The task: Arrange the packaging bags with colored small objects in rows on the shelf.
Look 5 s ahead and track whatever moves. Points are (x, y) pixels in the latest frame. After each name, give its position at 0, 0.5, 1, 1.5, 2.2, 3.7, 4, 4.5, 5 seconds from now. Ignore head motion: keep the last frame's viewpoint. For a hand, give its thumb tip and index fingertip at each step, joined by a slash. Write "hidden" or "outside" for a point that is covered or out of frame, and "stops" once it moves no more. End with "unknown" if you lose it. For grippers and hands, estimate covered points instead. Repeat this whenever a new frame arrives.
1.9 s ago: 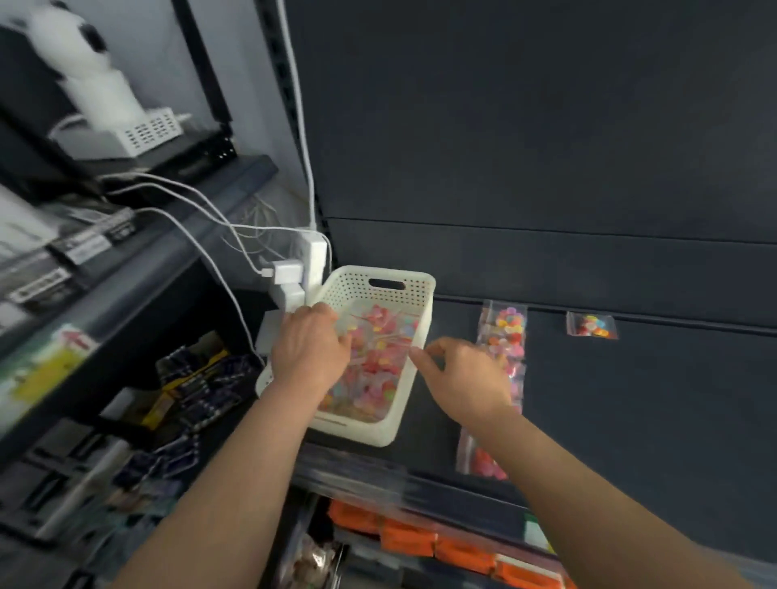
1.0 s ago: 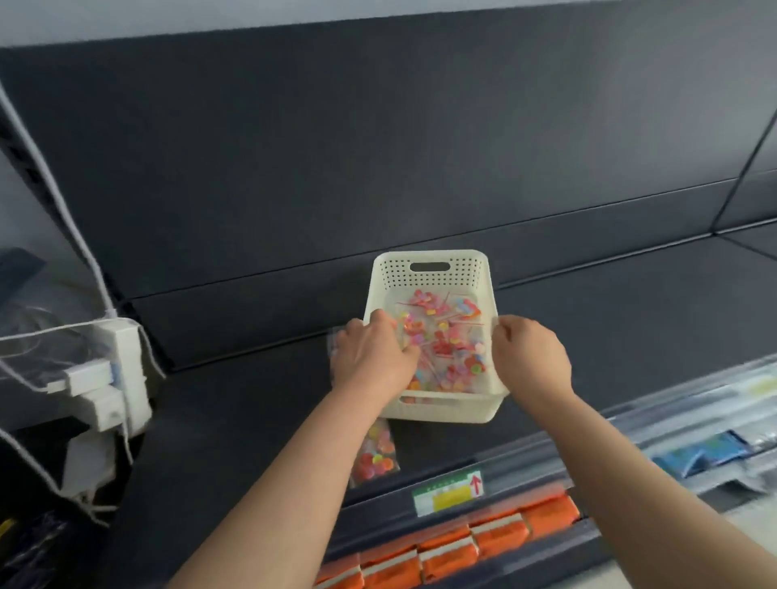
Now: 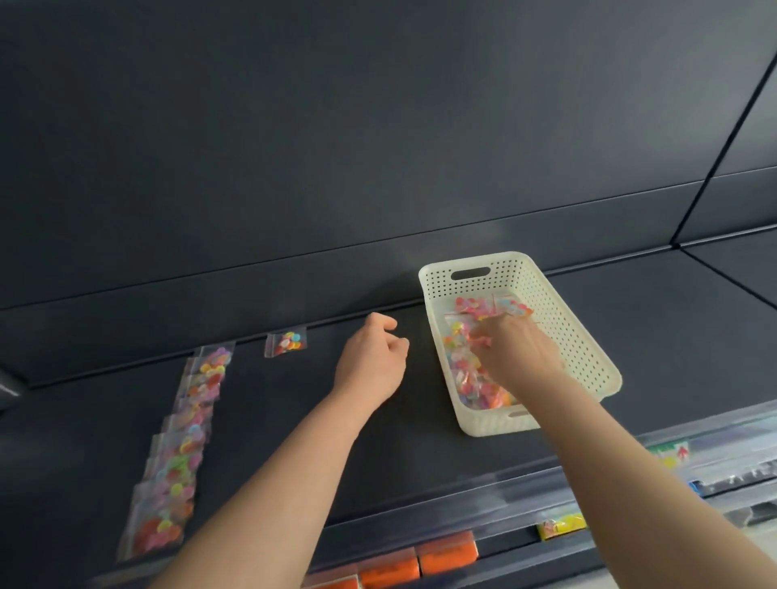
small clear bag of colored buttons: hidden (437, 312) (296, 397) (294, 387) (285, 375) (282, 356) stops
left hand: (398, 334)/(393, 320) (355, 359)/(360, 352) (289, 390)/(291, 387) (284, 398)/(286, 394) (269, 370)/(272, 370) (383, 356)/(382, 353) (406, 359)/(405, 356) (358, 360)/(358, 355) (289, 352)/(298, 356)
right hand: (488, 339)/(476, 339) (442, 302)/(453, 302) (288, 407)/(302, 376) (288, 385)/(291, 393) (298, 372)/(306, 350) (491, 348)/(479, 340) (460, 379)/(465, 365) (430, 359)/(429, 362) (307, 338)/(312, 329)

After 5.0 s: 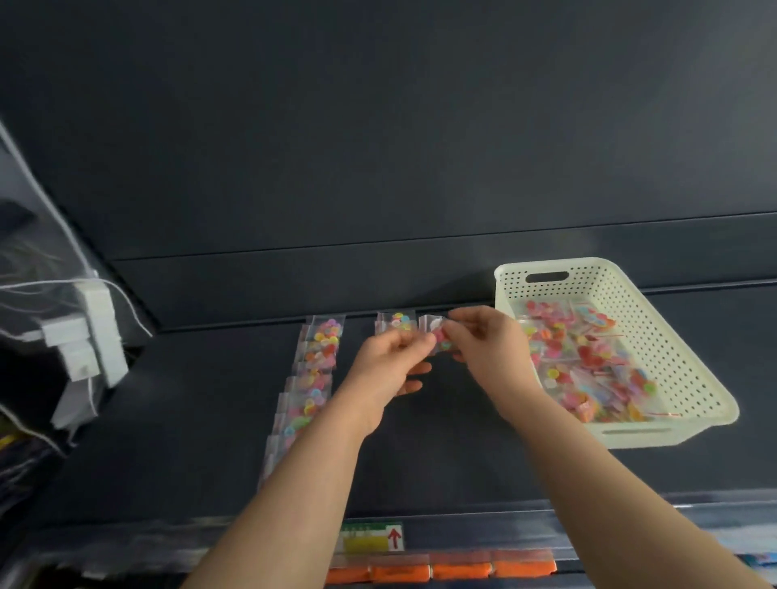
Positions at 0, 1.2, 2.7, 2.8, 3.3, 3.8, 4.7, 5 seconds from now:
small clear bag of colored buttons: (435, 333) (410, 364) (392, 356) stops
small clear bag of colored buttons: hidden hidden hidden hidden (529, 332) (409, 347) (397, 368) (397, 370)
left hand: (429, 335)/(433, 340) (385, 350)/(391, 352) (498, 342)/(495, 339) (503, 341)/(503, 336) (507, 320)/(496, 311) (401, 333)/(403, 335) (374, 364)/(375, 365) (380, 368)/(364, 357)
right hand: (445, 323)/(448, 315) (426, 347)/(421, 349) (600, 349)/(572, 345) (608, 372)/(592, 372) (556, 305)/(540, 306) (435, 327)/(436, 311) (407, 358)/(420, 348) (406, 356)/(425, 345)

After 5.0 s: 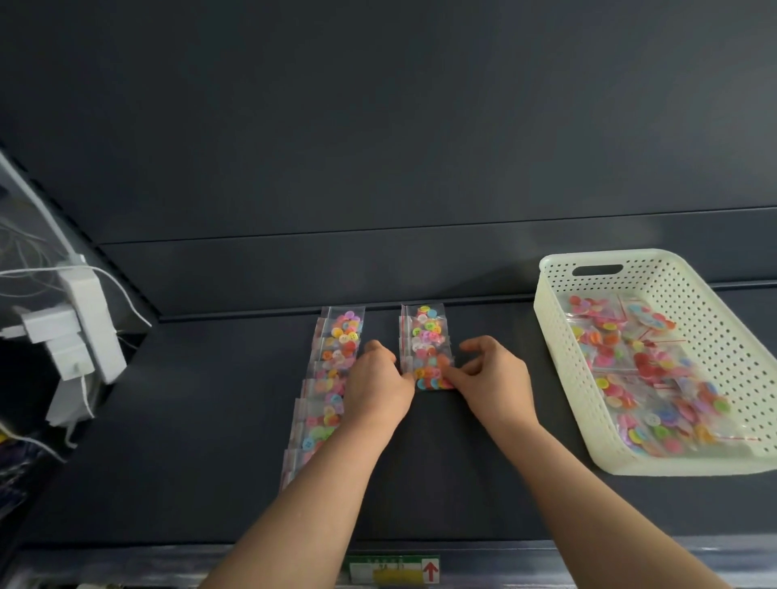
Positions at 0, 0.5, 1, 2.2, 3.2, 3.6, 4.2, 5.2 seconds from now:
left hand: (409, 370)/(391, 357) (509, 349)/(500, 348) (617, 356)/(608, 360) (411, 404)/(418, 412) (497, 367)/(491, 365) (638, 370)/(610, 364) (642, 369)/(620, 367) (602, 352)/(592, 349)
right hand: (441, 360)/(461, 347) (568, 326)/(555, 317) (638, 410)/(634, 403) (455, 399)/(458, 403) (560, 348)/(548, 340) (719, 377)/(696, 384) (658, 394)/(662, 405) (629, 364)/(646, 333)

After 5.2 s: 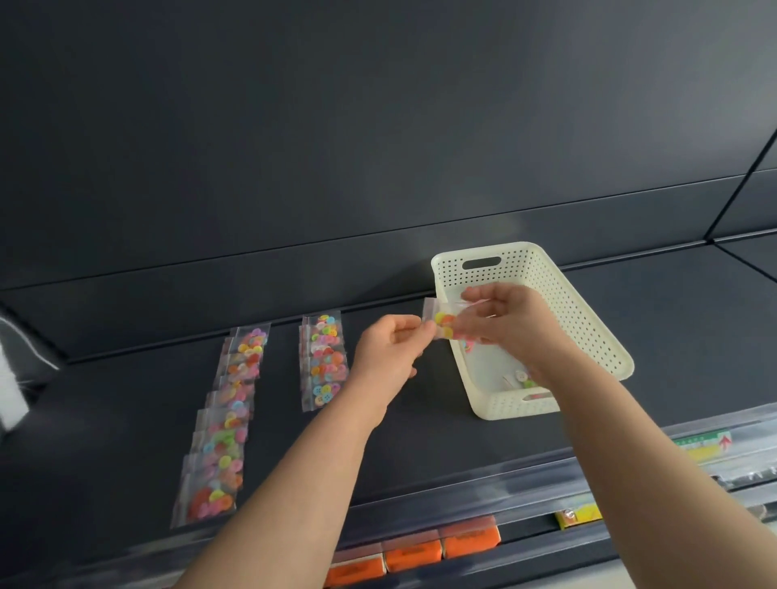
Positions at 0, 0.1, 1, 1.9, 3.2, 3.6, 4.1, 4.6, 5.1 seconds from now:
small clear bag of colored buttons: (443, 321) (420, 331) (322, 416) stops
small clear bag of colored buttons: hidden hidden hidden hidden (364, 370) (326, 405) (316, 420) (319, 440) (325, 439)
left hand: (429, 322)/(427, 322) (406, 332)/(410, 334) (305, 416)/(303, 423) (459, 338)/(439, 338) (349, 365)/(356, 364) (313, 396)/(318, 394) (305, 418)/(312, 420) (305, 437)/(302, 442) (349, 389)/(340, 390)
right hand: (442, 327)/(460, 303) (423, 331)/(435, 318) (339, 410)/(355, 383) (521, 315)/(500, 310) (378, 350)/(372, 368) (366, 375)/(368, 381) (349, 397)/(345, 405) (336, 415)/(350, 397) (389, 359)/(384, 352)

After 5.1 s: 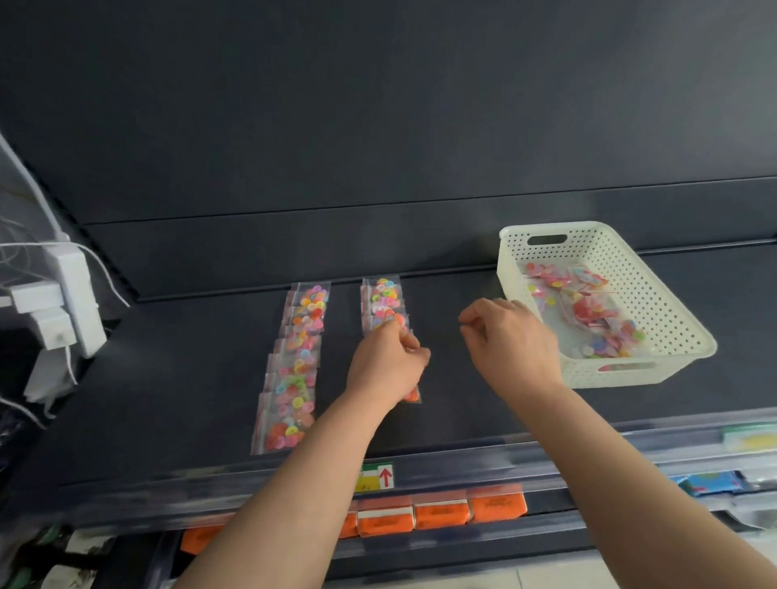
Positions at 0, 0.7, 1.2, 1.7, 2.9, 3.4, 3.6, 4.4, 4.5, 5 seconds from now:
small clear bag of colored buttons: hidden hidden hidden (556, 299) (396, 406) (405, 408) stops
small clear bag of colored buttons: hidden hidden hidden hidden hidden hidden hidden (551, 281) (553, 271) (465, 304)
left hand: (424, 345)/(417, 345) (561, 311)/(540, 306) (563, 314)/(540, 308) (535, 290)/(513, 286) (373, 399)/(372, 405) (396, 369)/(388, 368) (458, 344)/(452, 342) (519, 301)/(514, 296) (514, 293)/(506, 290) (438, 295)/(455, 297)
right hand: (470, 319)/(463, 312) (595, 349)/(579, 350) (589, 343)/(578, 335) (550, 286)/(557, 286) (407, 402)/(428, 388) (445, 363)/(446, 353) (519, 309)/(508, 305) (564, 280)/(558, 291) (566, 265)/(563, 273) (478, 298)/(481, 307)

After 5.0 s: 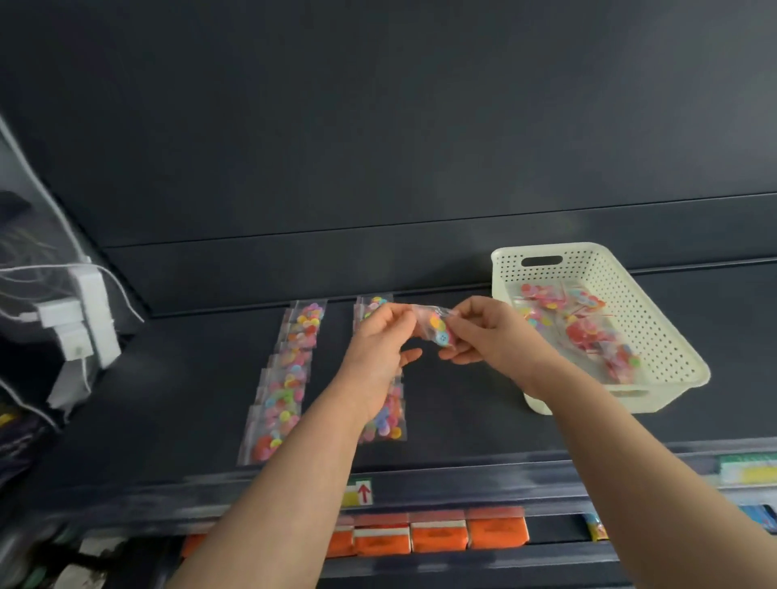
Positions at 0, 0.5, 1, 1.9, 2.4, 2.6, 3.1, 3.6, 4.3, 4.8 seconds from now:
small clear bag of colored buttons: (432, 325) (382, 407) (376, 445) (375, 448) (374, 450) (374, 450) (374, 450) hidden hidden hidden
small clear bag of colored buttons: (532, 317) (532, 317) (532, 317) (532, 317) (532, 317) (532, 317) (596, 306) (486, 311) (461, 309) (447, 309)
left hand: (408, 316)/(425, 318) (357, 389)/(360, 399) (353, 422)/(346, 438) (510, 341)/(497, 335) (583, 324)/(566, 318) (613, 324)/(591, 320) (554, 325)/(540, 312) (468, 291)/(478, 302) (442, 303)/(447, 305) (434, 299)/(427, 302)
right hand: (448, 319)/(450, 328) (406, 394)/(410, 406) (399, 420)/(410, 437) (573, 330)/(560, 327) (662, 337)/(640, 334) (638, 314)/(629, 306) (628, 301)/(621, 305) (513, 309)/(508, 315) (479, 291)/(483, 292) (462, 292)/(475, 284)

